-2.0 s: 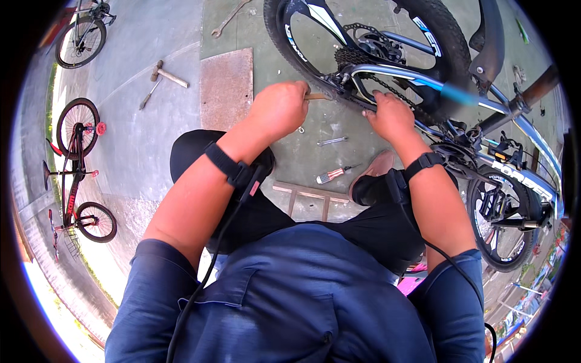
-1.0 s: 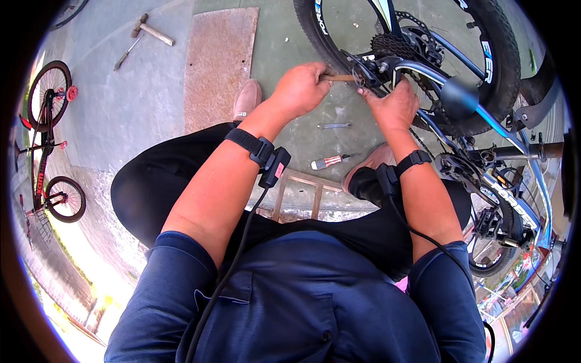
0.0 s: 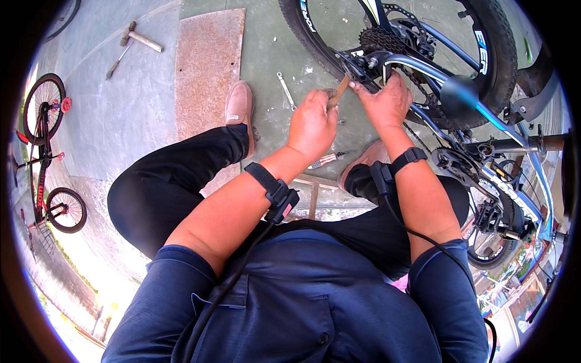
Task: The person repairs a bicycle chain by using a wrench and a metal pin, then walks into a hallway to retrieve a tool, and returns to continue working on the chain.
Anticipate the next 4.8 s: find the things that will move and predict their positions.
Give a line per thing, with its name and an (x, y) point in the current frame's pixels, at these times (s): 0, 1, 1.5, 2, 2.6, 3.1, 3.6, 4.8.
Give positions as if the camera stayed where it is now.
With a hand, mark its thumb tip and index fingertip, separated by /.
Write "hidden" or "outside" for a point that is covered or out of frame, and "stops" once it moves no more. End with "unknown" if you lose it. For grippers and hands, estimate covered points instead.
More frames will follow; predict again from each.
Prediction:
rusty bent wrench: (338, 93) (344, 93) (330, 75) (328, 68) (321, 79) (306, 77) (305, 74) (290, 32)
left hand: (334, 108)/(331, 95) (342, 106)/(338, 91) (322, 82)/(319, 72) (315, 69)/(314, 62) (309, 81)/(311, 85) (301, 85)/(308, 85) (299, 83)/(307, 83) (288, 55)/(288, 53)
right hand: (355, 86)/(389, 73) (356, 84)/(387, 73) (357, 84)/(388, 73) (357, 85)/(389, 73) (357, 86)/(387, 73) (357, 85)/(388, 72) (358, 85)/(388, 72) (368, 104)/(396, 85)

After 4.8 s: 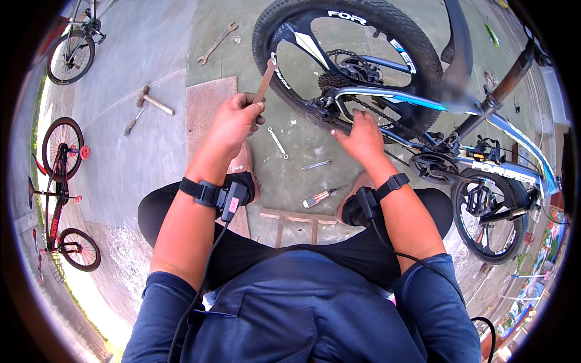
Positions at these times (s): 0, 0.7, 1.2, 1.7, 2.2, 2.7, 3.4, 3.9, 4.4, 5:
rusty bent wrench: (261, 89) (339, 127) (382, 120) (431, 131) (435, 131) (441, 132) (451, 133) (443, 129) (428, 123) (426, 125)
left hand: (262, 105)/(263, 104) (331, 151)/(328, 143) (361, 145)/(361, 145) (343, 167)/(341, 158) (343, 173)/(338, 164) (339, 173)/(335, 166) (334, 177)/(329, 168) (336, 181)/(332, 173) stops
right hand: (336, 133)/(356, 112) (349, 114)/(342, 118) (389, 110)/(376, 105) (439, 123)/(432, 116) (444, 121)/(436, 113) (450, 118)/(442, 107) (457, 115)/(448, 110) (453, 113)/(444, 105) (443, 109)/(438, 98) (444, 109)/(438, 99)

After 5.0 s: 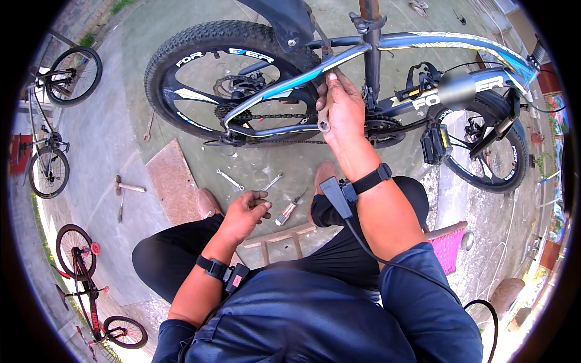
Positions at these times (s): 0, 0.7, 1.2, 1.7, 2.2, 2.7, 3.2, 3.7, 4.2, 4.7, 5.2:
rusty bent wrench: (327, 102) (324, 103) (275, 148) (225, 181) (235, 226) (240, 231) (251, 235) (263, 217) stops
right hand: (333, 74)/(326, 67) (332, 85)/(324, 82) (265, 156)/(268, 155) (264, 137)/(266, 142) (263, 147)/(265, 149) (259, 143)/(262, 145) (264, 140)/(267, 141) (263, 143)/(267, 144) (231, 166)/(235, 160) (232, 201)/(235, 190) (232, 197)/(233, 184)

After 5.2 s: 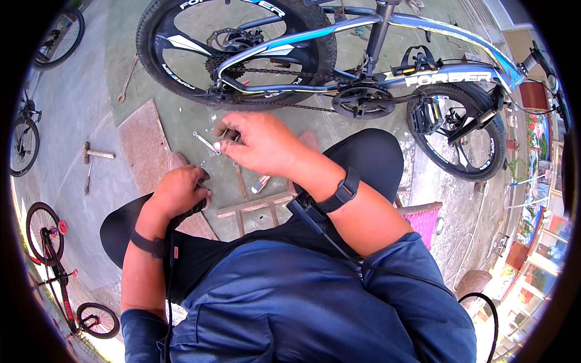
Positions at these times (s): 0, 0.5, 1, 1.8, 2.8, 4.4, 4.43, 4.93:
left hand: (206, 194)/(200, 180) (205, 192)/(201, 177) (205, 192)/(202, 176) (205, 192)/(198, 178) (206, 192)/(202, 178) (203, 201)/(199, 185) (203, 202)/(198, 186) (195, 211)/(189, 195)
right hand: (222, 145)/(224, 132) (215, 149)/(219, 136) (214, 153)/(216, 141) (214, 154)/(216, 143) (214, 156)/(216, 144) (236, 134)/(237, 128) (237, 132)/(238, 126) (235, 103)/(239, 109)

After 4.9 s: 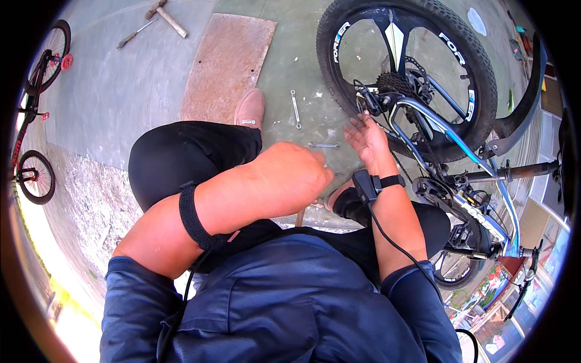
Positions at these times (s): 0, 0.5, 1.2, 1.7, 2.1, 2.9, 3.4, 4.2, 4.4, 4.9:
left hand: (306, 197)/(311, 177) (308, 193)/(314, 179) (306, 193)/(313, 181) (306, 190)/(311, 179) (311, 190)/(312, 183) (308, 186)/(311, 173) (309, 189)/(313, 168) (343, 173)/(327, 158) (397, 183)/(373, 163) (517, 240)/(501, 205)
right hand: (365, 113)/(357, 116) (360, 119)/(357, 119) (362, 128)/(364, 125) (363, 128)/(364, 124) (365, 127)/(365, 123) (450, 151)/(448, 144) (450, 176)/(450, 167) (384, 169)/(378, 169) (394, 199)/(387, 197) (451, 268)/(446, 260)

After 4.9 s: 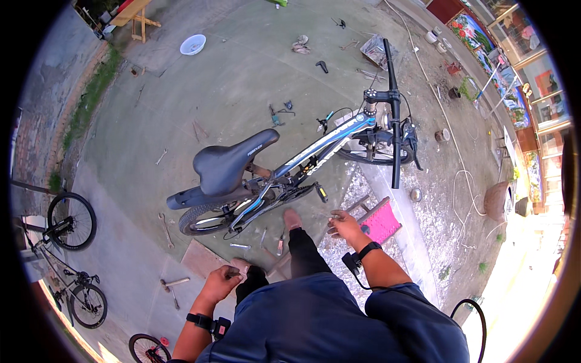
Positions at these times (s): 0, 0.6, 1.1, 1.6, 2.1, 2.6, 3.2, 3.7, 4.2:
left hand: (240, 278)/(236, 271) (324, 212)/(312, 169) (274, 239)/(262, 218) (251, 297)/(237, 290) (228, 332)/(219, 326) (201, 340)/(196, 335) (125, 310)/(125, 307) (82, 269)/(82, 264) unknown
right hand: (329, 221)/(330, 215) (367, 227)/(366, 223) (352, 200)/(350, 199) (314, 183)/(313, 183) (248, 210)/(250, 208) (201, 234)/(202, 231) (151, 210)/(151, 209) (141, 209)/(142, 208) (158, 207)/(161, 204)

